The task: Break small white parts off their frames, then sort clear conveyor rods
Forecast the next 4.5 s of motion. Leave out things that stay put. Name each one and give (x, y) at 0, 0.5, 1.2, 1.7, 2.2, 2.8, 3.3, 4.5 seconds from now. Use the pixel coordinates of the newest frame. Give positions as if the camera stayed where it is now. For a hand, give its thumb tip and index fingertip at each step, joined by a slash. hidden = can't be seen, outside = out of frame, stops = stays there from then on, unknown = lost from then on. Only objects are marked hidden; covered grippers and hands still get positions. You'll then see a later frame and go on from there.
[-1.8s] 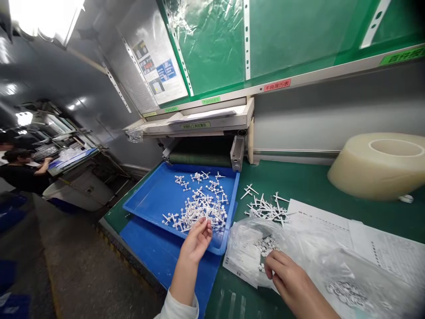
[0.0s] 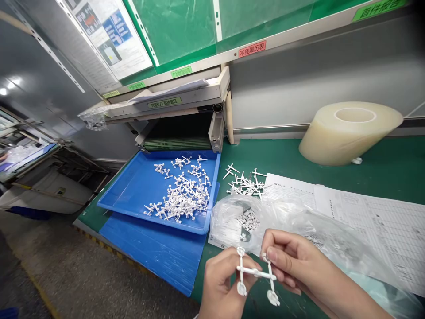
white plastic H-shaped frame: (256, 273) (256, 272) (249, 278) (244, 274) (241, 265) (239, 261) (242, 262) (243, 267)
small round white part: (266, 257) (268, 256) (279, 255) (276, 261) (276, 262) (273, 261) hidden (302, 276)
small round white part: (273, 298) (273, 294) (268, 294) (263, 293) (261, 279) (256, 273) (261, 271) (279, 264)
left hand: (260, 271)/(268, 277) (257, 271)/(264, 284) (250, 275)/(259, 274) (244, 270)/(253, 272) (239, 265)/(248, 265) (234, 260)/(246, 262) (239, 260)/(250, 264) (230, 260)/(242, 254)
right hand: (259, 251)/(271, 266) (263, 257)/(265, 265) (273, 243)/(281, 266) (267, 246)/(269, 260) (269, 254)/(268, 270) (265, 256)/(260, 270) (264, 257)/(268, 284) (270, 266)/(273, 274)

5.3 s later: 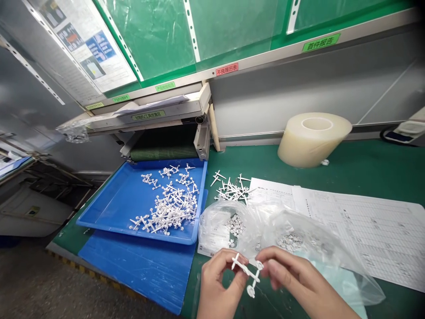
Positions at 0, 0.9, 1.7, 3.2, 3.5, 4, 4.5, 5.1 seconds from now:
white plastic H-shaped frame: (246, 270) (239, 265) (228, 218) hidden hidden hidden hidden hidden
white plastic H-shaped frame: hidden hidden hidden (192, 208) (223, 243) (229, 272) (233, 276) (233, 276)
small round white part: (251, 291) (250, 280) (255, 260) hidden hidden hidden hidden hidden
small round white part: hidden hidden hidden hidden hidden (240, 254) (242, 259) (242, 263)
left hand: (245, 268)/(248, 270) (233, 266)/(239, 273) (218, 219)/(229, 216) (186, 208)/(185, 212) (220, 241)/(219, 243) (231, 271)/(239, 274) (232, 275)/(242, 276) (233, 274)/(244, 279)
right hand: (264, 257)/(260, 269) (252, 268)/(251, 279) (250, 261)/(253, 273) (218, 232)/(215, 242) (225, 232)/(232, 253) (239, 243)/(242, 263) (238, 246)/(248, 269) (235, 255)/(255, 275)

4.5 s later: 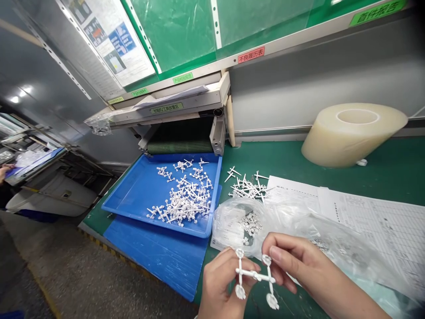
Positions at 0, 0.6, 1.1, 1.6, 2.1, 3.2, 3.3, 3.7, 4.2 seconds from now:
white plastic H-shaped frame: (256, 276) (256, 276) (252, 269) (241, 263) (242, 254) (229, 245) (231, 247) (241, 256) (238, 247)
small round white part: (266, 260) (266, 264) (265, 258) (273, 245) hidden hidden hidden hidden hidden
left hand: (255, 275)/(265, 277) (256, 274)/(267, 280) (253, 273)/(259, 279) (243, 265)/(251, 274) (243, 256)/(250, 266) (232, 243)/(229, 247) (233, 247)/(233, 251) (236, 253)/(244, 258) (237, 249)/(238, 256)
right hand: (263, 246)/(271, 270) (258, 254)/(280, 278) (263, 260)/(267, 270) (268, 236)/(276, 256) (256, 267)/(258, 283) (236, 220)/(234, 224) (239, 226)/(237, 234) (243, 239)/(254, 253) (252, 245)/(252, 261)

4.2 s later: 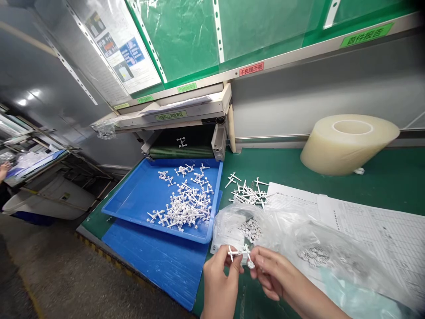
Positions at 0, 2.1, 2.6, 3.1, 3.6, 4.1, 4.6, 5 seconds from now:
white plastic H-shaped frame: hidden hidden (200, 179) (251, 235) (269, 262) (265, 272) (264, 275) (260, 270)
small round white part: hidden hidden hidden hidden (283, 286) (278, 300) (276, 303) (275, 295)
left hand: (237, 255)/(239, 261) (212, 186)/(210, 183) (206, 182)/(205, 184) (253, 230)/(258, 246) (270, 265)/(274, 262) (273, 275)/(276, 281) (271, 277)/(276, 279) (266, 271)/(268, 275)
right hand: (252, 250)/(253, 267) (324, 259)/(313, 257) (330, 261)/(327, 266) (282, 243)/(270, 235) (279, 248)/(281, 265) (275, 253)/(277, 272) (275, 258)/(284, 277) (272, 267)/(276, 273)

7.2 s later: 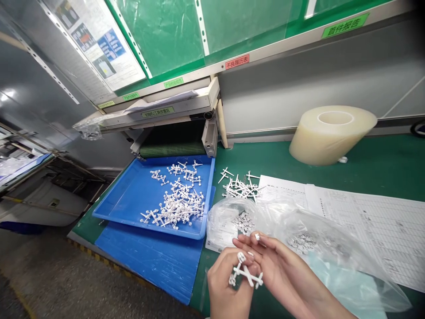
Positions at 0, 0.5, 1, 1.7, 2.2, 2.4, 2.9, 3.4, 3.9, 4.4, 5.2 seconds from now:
white plastic H-shaped frame: (247, 275) (244, 273) (225, 257) (234, 278) (241, 287) (243, 290) (239, 285) (243, 274) (245, 264) (242, 259) (223, 252)
small round white part: (257, 237) (259, 246) (243, 257) (250, 265) (253, 266) (255, 269) (253, 269) (249, 261) hidden hidden hidden
left hand: (252, 263)/(255, 269) (250, 261)/(254, 259) (241, 258)/(240, 253) (249, 266)/(252, 266) (250, 270)/(257, 270) (251, 274)/(260, 272) (251, 269)/(257, 270) (244, 265)/(251, 264) (234, 262)/(248, 252) (234, 258)/(246, 257) (226, 252)/(234, 253)
right hand: (258, 233)/(259, 239) (259, 239)/(251, 244) (254, 253)/(255, 259) (254, 268)/(251, 280) (255, 271)/(250, 287) (255, 271)/(254, 292) (256, 272)/(252, 288) (249, 254)/(256, 274) (238, 242)/(246, 258) (231, 237)/(235, 256) (239, 225)/(238, 237)

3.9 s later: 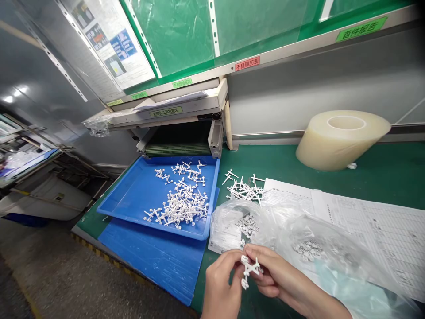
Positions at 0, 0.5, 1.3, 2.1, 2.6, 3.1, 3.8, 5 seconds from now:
white plastic H-shaped frame: (250, 268) (247, 263) (229, 255) (243, 258) (246, 262) (247, 257) (264, 194) hidden
small round white part: hidden hidden hidden hidden (252, 246) (259, 249) (296, 227) hidden
left hand: (239, 265)/(253, 256) (239, 261)/(251, 261) (232, 254)/(239, 256) (233, 257)/(248, 254) (239, 259)/(253, 269) (244, 257)/(255, 269) (261, 199)/(267, 194) (244, 237)/(249, 235)
right hand: (244, 245)/(252, 262) (237, 240)/(240, 259) (245, 228)/(243, 240) (247, 251)/(260, 266) (257, 244)/(253, 255) (255, 252)/(253, 257) (299, 217)/(294, 239) (316, 245)/(310, 249)

